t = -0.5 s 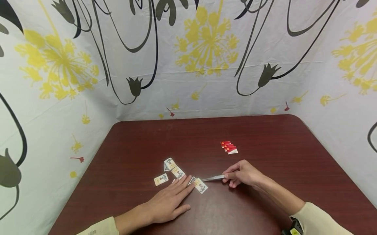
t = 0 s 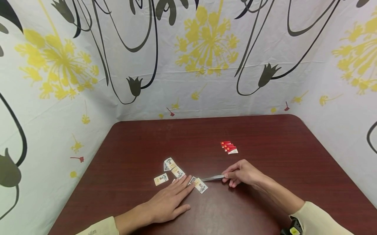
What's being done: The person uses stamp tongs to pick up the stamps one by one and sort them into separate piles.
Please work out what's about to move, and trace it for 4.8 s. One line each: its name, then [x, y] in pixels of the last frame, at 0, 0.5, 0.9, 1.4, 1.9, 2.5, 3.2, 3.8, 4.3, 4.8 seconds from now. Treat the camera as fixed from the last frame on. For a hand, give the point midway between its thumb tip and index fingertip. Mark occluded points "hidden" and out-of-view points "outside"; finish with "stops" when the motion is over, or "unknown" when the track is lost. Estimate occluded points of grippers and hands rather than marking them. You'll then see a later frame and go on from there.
metal stamp tongs: [215, 178] [215, 178] [219, 180] [220, 183] [219, 186] [216, 188] [217, 183] [215, 192] stops
right hand: [226, 176] [226, 177] [230, 178] [230, 181] [229, 185] [227, 187] [228, 182] [225, 190] stops

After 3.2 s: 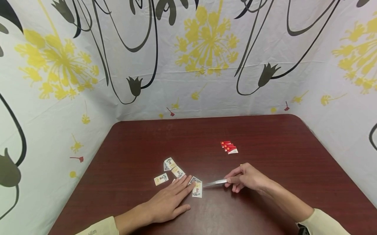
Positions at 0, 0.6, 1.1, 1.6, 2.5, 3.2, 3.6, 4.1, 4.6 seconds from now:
metal stamp tongs: [217, 183] [215, 192] [212, 194] [213, 193] [217, 192] [216, 185] [214, 181] stops
right hand: [228, 181] [225, 190] [223, 192] [225, 192] [230, 191] [227, 185] [225, 181] stops

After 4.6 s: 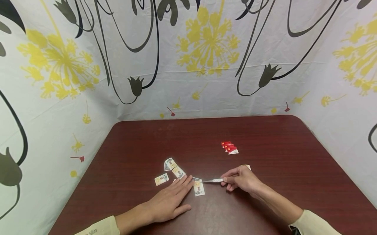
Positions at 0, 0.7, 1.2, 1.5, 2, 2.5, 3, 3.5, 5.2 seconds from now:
metal stamp tongs: [214, 181] [217, 182] [218, 182] [218, 183] [221, 182] [231, 179] [244, 177] [258, 176] [271, 170]
yellow portrait stamp: [199, 189] [201, 189] [202, 190] [202, 190] [205, 188] [213, 185] [226, 182] [238, 180] [253, 176]
right hand: [225, 179] [227, 181] [228, 182] [229, 182] [232, 182] [241, 179] [256, 177] [269, 176] [285, 170]

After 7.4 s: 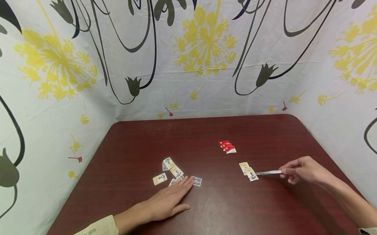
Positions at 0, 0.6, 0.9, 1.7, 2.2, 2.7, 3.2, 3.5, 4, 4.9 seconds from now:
metal stamp tongs: [270, 172] [272, 169] [271, 166] [241, 162] [221, 165] [208, 167] [200, 167] [197, 166] [193, 168] [196, 171]
right hand: [285, 172] [287, 170] [286, 167] [255, 165] [234, 166] [219, 167] [211, 166] [207, 165] [203, 166] [208, 168]

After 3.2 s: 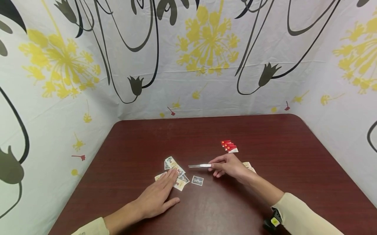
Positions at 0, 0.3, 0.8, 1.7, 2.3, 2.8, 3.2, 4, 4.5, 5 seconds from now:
metal stamp tongs: [201, 166] [198, 165] [195, 167] [198, 170] [197, 172] [197, 171] [196, 168] stops
right hand: [213, 166] [209, 165] [205, 165] [210, 168] [208, 169] [208, 168] [207, 167] stops

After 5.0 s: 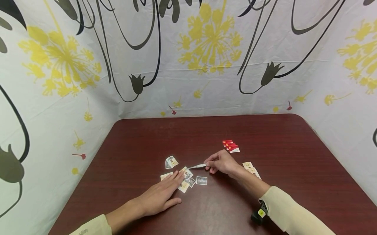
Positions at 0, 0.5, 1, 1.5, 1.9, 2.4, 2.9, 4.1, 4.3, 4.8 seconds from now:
metal stamp tongs: [199, 166] [201, 164] [206, 165] [207, 166] [208, 168] [207, 170] [206, 174] [207, 169] [206, 168] [204, 166]
right hand: [208, 164] [212, 163] [218, 165] [220, 167] [220, 167] [219, 169] [217, 173] [219, 168] [218, 167] [215, 165]

